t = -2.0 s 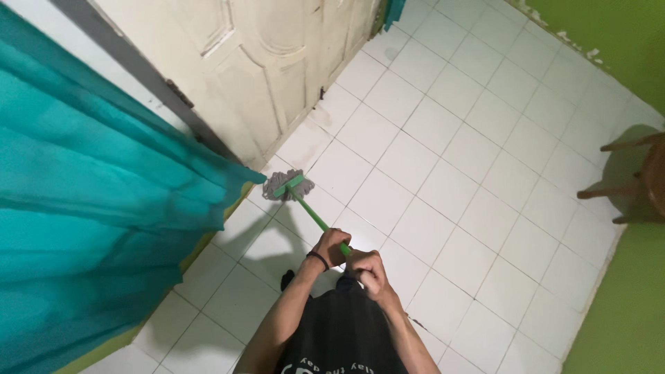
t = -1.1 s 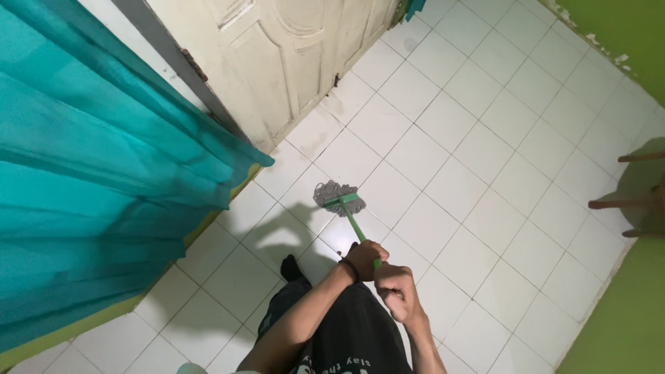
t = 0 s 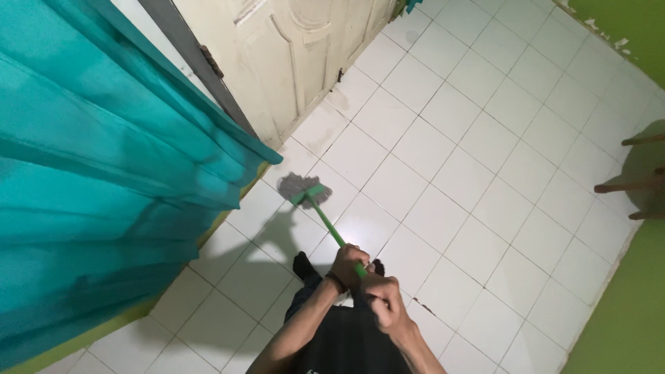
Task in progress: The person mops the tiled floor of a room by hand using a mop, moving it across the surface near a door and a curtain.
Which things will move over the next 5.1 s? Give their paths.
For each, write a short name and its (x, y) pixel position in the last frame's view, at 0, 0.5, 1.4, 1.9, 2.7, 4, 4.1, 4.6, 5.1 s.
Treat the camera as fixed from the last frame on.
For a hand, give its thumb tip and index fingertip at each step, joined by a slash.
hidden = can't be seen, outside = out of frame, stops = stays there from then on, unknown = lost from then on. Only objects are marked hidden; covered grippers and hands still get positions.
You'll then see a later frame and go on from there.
green-handled string mop: (320, 213) (360, 231) (389, 230) (398, 210) (397, 214) (374, 205) (375, 202) (378, 165) (408, 180)
left hand: (370, 265)/(357, 270) (394, 277)/(382, 282) (426, 283)/(414, 284) (423, 247)/(413, 249) (439, 248)/(426, 255) (420, 250)/(406, 252) (417, 252)/(409, 252) (408, 216)/(399, 216) (443, 225)/(435, 224)
right hand: (371, 301)/(382, 299) (399, 320)/(408, 317) (443, 320)/(448, 322) (445, 282)/(445, 282) (475, 295)/(467, 298) (435, 269)/(437, 278) (432, 273)/(436, 278) (423, 239)/(425, 241) (476, 238)/(476, 242)

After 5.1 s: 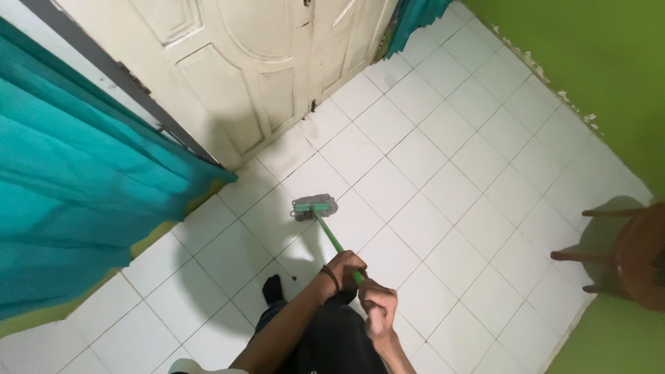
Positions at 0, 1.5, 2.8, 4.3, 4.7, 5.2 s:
green-handled string mop: (326, 229) (304, 189) (292, 151) (290, 141) (283, 166) (243, 183)
left hand: (363, 278)/(356, 276) (345, 241)/(339, 240) (327, 212)/(318, 213) (320, 195)/(310, 196) (323, 219)/(318, 219) (289, 228)/(285, 227)
right hand: (370, 304)/(373, 307) (344, 251)/(349, 259) (320, 228)/(326, 232) (304, 197)/(310, 202) (310, 229)/(319, 228) (277, 242)/(285, 242)

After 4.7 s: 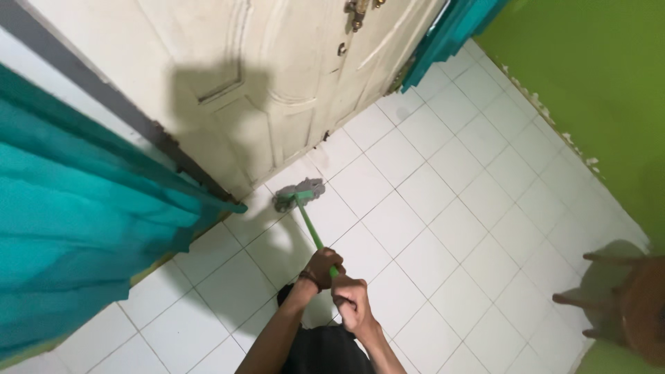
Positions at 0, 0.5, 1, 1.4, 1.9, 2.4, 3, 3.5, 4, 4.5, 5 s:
green-handled string mop: (309, 221) (268, 237) (301, 204) (318, 209) (312, 213) (314, 230) (324, 243) (394, 258) (397, 281) (414, 251) (412, 267)
left hand: (341, 270)/(337, 270) (308, 278)/(304, 278) (333, 256)/(322, 257) (356, 261)/(345, 263) (347, 266)/(333, 268) (351, 287)/(333, 288) (355, 296)/(331, 297) (406, 308)/(389, 306) (409, 345)/(399, 342) (413, 317)/(405, 312) (410, 326)/(403, 320)
right hand: (341, 303)/(349, 301) (306, 313)/(313, 312) (319, 289)/(324, 290) (351, 284)/(355, 292) (339, 297)/(341, 299) (345, 326)/(349, 327) (341, 325)/(348, 334) (403, 325)/(400, 333) (416, 368)/outside (431, 347)/(429, 351) (437, 357)/(438, 360)

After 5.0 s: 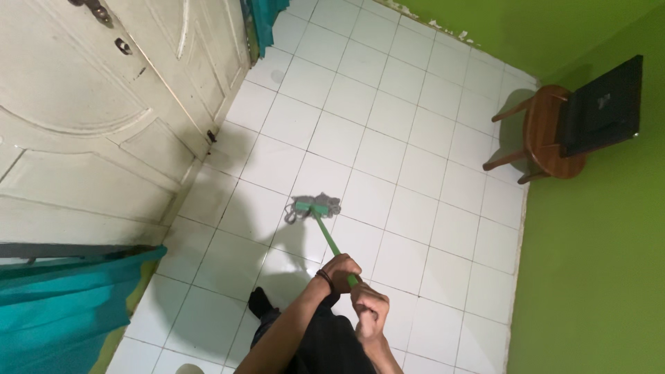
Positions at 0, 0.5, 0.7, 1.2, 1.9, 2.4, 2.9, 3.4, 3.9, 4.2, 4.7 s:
green-handled string mop: (324, 231) (326, 219) (342, 237) (347, 214) (315, 235) (297, 220) (266, 251) (198, 265) (239, 275) (306, 276) (333, 282)
left hand: (355, 280)/(346, 279) (356, 274)/(345, 272) (363, 290)/(352, 287) (366, 271)/(353, 266) (349, 284)/(340, 281) (341, 266)/(331, 267) (325, 289)/(318, 289) (268, 283)/(262, 286) (303, 304)/(291, 307) (346, 318)/(332, 317) (370, 318)/(360, 316)
right hand: (360, 308)/(365, 309) (355, 293)/(357, 300) (361, 303)/(364, 314) (371, 295)/(374, 299) (356, 311)/(359, 313) (346, 287)/(350, 297) (311, 335)/(320, 327) (248, 336)/(258, 328) (287, 340)/(298, 348) (320, 347)/(330, 357) (356, 363)/(364, 359)

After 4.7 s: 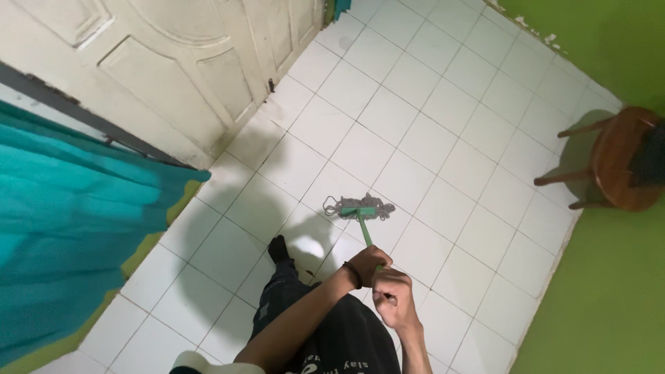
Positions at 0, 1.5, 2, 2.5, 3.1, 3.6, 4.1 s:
green-handled string mop: (365, 229) (211, 238) (191, 241) (158, 255) (100, 296) (137, 269) (155, 259)
left hand: (387, 276)/(378, 272) (283, 248)/(277, 248) (257, 249)/(252, 251) (232, 253)/(227, 256) (194, 288)/(191, 293) (230, 267)/(223, 275) (240, 266)/(238, 271)
right hand: (378, 296)/(386, 295) (287, 277)/(295, 272) (252, 280)/(262, 278) (202, 296)/(214, 292) (160, 344)/(174, 334) (199, 320)/(211, 317) (216, 316)/(230, 310)

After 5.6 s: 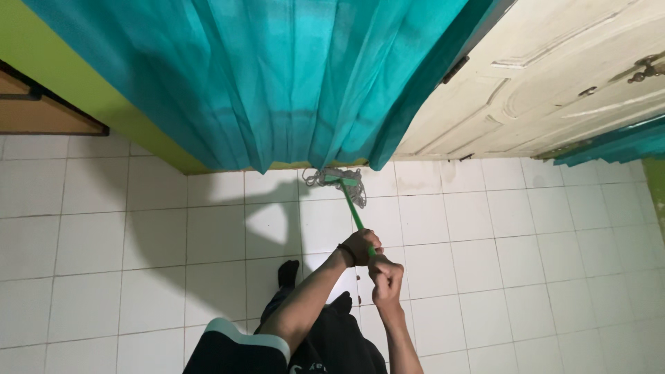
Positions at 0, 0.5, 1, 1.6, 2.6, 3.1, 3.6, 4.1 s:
green-handled string mop: (351, 205) (338, 222) (339, 205) (342, 227) (346, 229) (350, 219) (344, 227) (335, 207)
left hand: (382, 251)/(370, 253) (371, 256)/(356, 261) (360, 256)/(353, 258) (371, 270)/(361, 272) (366, 284)/(354, 285) (367, 265)/(356, 264) (366, 269)/(358, 271) (355, 254)/(348, 256)
right hand: (379, 272)/(382, 278) (364, 289)/(365, 289) (354, 281)/(356, 286) (370, 296)/(373, 299) (367, 319)/(368, 321) (359, 293)/(363, 300) (366, 295)/(362, 293) (353, 286)/(357, 290)

